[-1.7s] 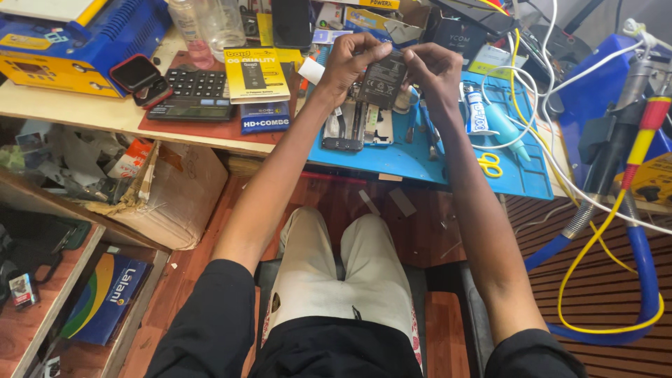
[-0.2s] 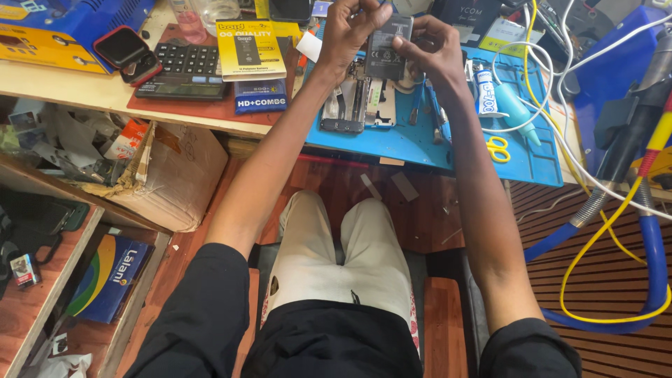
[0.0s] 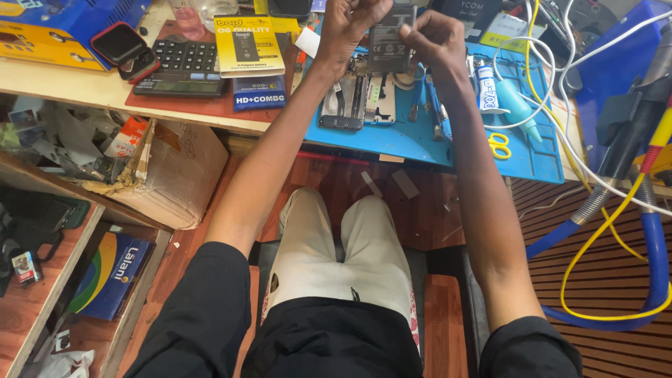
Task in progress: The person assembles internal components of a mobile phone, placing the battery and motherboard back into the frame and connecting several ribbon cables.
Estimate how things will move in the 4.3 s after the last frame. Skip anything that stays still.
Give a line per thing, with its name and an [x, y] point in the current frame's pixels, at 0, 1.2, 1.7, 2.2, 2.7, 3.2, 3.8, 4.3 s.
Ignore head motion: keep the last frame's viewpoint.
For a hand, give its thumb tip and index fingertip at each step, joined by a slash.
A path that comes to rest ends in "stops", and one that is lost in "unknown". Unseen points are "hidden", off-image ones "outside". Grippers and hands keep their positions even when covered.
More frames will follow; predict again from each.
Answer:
black phone battery: [391, 40] [420, 15] [442, 2] [432, 9] [428, 24] [444, 11] [444, 17] [446, 22]
open phone frame with motherboard and ribbon cables: [344, 94] [347, 98] [353, 73] [355, 56] [385, 39] [392, 34] [386, 37] [383, 37]
left hand: [385, 13]/[382, 13] [369, 98]/[345, 37] [383, 74]/[356, 34] [385, 50]/[371, 32] [402, 7]/[408, 13] [380, 23]/[374, 11] [393, 20]/[401, 14] [396, 28]/[410, 15]
right hand: [404, 31]/[410, 36] outside outside outside [443, 4]/outside outside outside outside

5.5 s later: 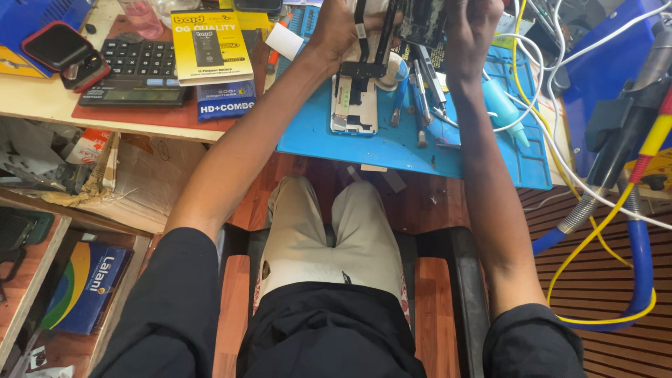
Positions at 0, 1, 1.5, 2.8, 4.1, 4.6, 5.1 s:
black phone battery: [424, 19] [425, 22] [407, 13] [378, 46] [385, 50] stops
open phone frame with motherboard and ribbon cables: [373, 29] [381, 36] [383, 43] [381, 37] [387, 42] stops
left hand: [395, 21]/[395, 13] [404, 39]/[408, 5] [410, 46]/[401, 2] outside [403, 38]/[408, 9] [404, 33]/[401, 12] [405, 27]/[411, 23]
right hand: outside/[457, 4] [453, 6]/outside [430, 3]/outside outside [419, 17]/[428, 5] [415, 16]/outside [417, 17]/[431, 7]

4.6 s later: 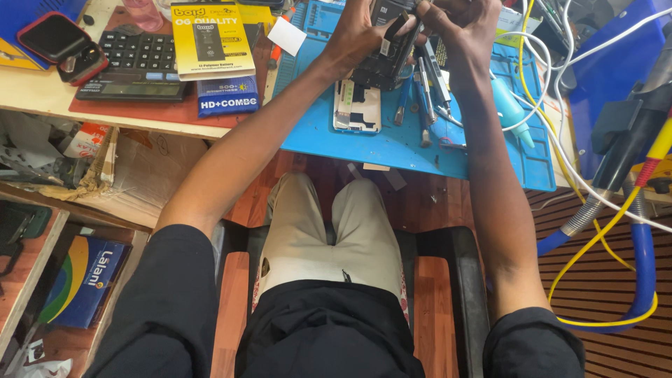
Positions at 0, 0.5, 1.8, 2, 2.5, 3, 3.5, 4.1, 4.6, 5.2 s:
left hand: [412, 24]/[409, 2] [413, 17]/[419, 14] [399, 33]/[416, 4] [398, 28]/[412, 0] [404, 30]/[410, 3] [409, 38]/[411, 5] [412, 35]/[412, 1] outside [409, 26]/outside [416, 26]/outside
right hand: [424, 7]/outside [426, 7]/outside [414, 22]/outside [413, 37]/outside [416, 22]/outside [433, 4]/outside [437, 4]/outside [427, 3]/outside [416, 7]/outside [425, 5]/[430, 2]

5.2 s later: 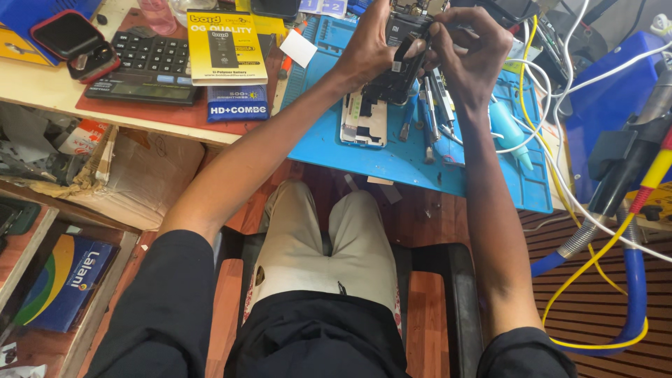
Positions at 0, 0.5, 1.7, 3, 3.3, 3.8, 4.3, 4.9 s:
black phone battery: [402, 53] [405, 54] [413, 39] [435, 41] [431, 42] [431, 43] [435, 39] [429, 40]
open phone frame with motherboard and ribbon cables: [405, 42] [408, 43] [417, 31] [437, 36] [433, 37] [432, 38] [438, 31] [430, 33]
left hand: [425, 43]/[416, 9] [427, 45]/outside [420, 28]/[417, 8] [422, 44]/[420, 32] [418, 46]/[420, 38] [416, 45]/[418, 32] [418, 49]/[423, 18] [415, 33]/[419, 17]
right hand: [435, 24]/[440, 22] [437, 23]/[442, 21] [460, 30]/[448, 26] [467, 15]/[487, 11] [463, 24]/[489, 13] [460, 31]/[488, 9] [479, 8]/[469, 0] [463, 20]/[483, 2]

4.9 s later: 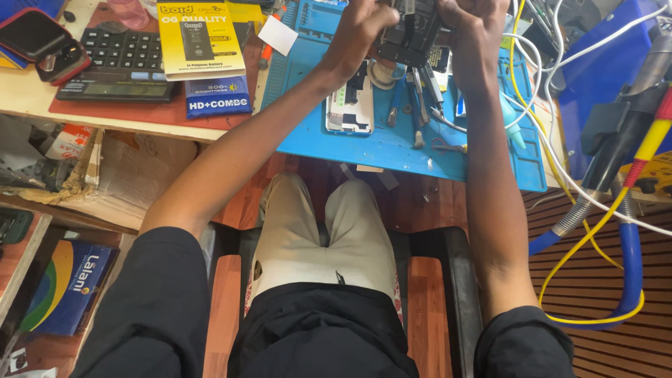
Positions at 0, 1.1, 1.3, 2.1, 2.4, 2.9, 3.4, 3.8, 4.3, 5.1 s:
black phone battery: [413, 24] [407, 34] [405, 37] [406, 37] [408, 39] [402, 46] [399, 43] [387, 45] [397, 37] [380, 55]
open phone frame with motherboard and ribbon cables: [414, 17] [410, 26] [408, 28] [408, 28] [411, 30] [405, 37] [402, 35] [390, 36] [401, 21] [383, 40]
left hand: [397, 17]/[402, 0] [425, 43]/[415, 3] [423, 45]/[414, 3] [423, 42]/[412, 1] [410, 16]/[407, 0] [396, 2]/[393, 16] [390, 5]/[391, 12] outside/[373, 16] [417, 28]/outside [395, 35]/outside
right hand: [446, 1]/outside [450, 3]/outside outside outside outside [438, 4]/[436, 4] [440, 6]/outside [425, 6]/[430, 5] [434, 9]/outside [424, 36]/[446, 26]

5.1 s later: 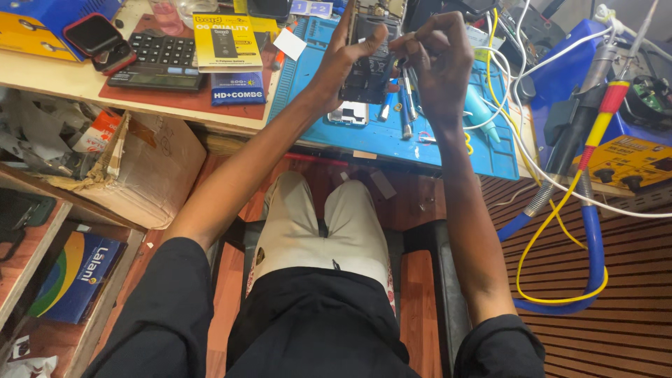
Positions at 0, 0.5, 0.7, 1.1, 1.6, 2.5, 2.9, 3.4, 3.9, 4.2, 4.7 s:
black phone battery: [371, 58] [372, 49] [372, 46] [371, 45] [376, 56] [375, 62] [370, 61] [372, 58] [379, 62] [383, 64] [389, 52]
open phone frame with motherboard and ribbon cables: [373, 45] [373, 40] [372, 38] [371, 37] [378, 47] [378, 53] [373, 49] [375, 47] [381, 50] [385, 53] [392, 41]
left hand: [382, 39]/outside [387, 35]/[380, 12] [389, 34]/[382, 9] [387, 29]/[375, 5] [394, 41]/[389, 13] [390, 45]/[389, 27] [386, 45]/[386, 25] [385, 39]/[387, 20] [396, 49]/[394, 22] [401, 63]/[394, 21] [409, 50]/[401, 6]
right hand: [404, 37]/[421, 30] [379, 85]/[385, 73] [383, 77]/[386, 73] [384, 71]/[383, 70] [409, 25]/[395, 25] [401, 34]/[395, 38] [392, 62]/[390, 30] [381, 67]/[395, 25] [396, 50]/[396, 40] [414, 43]/[405, 54] [420, 21]/[421, 8]

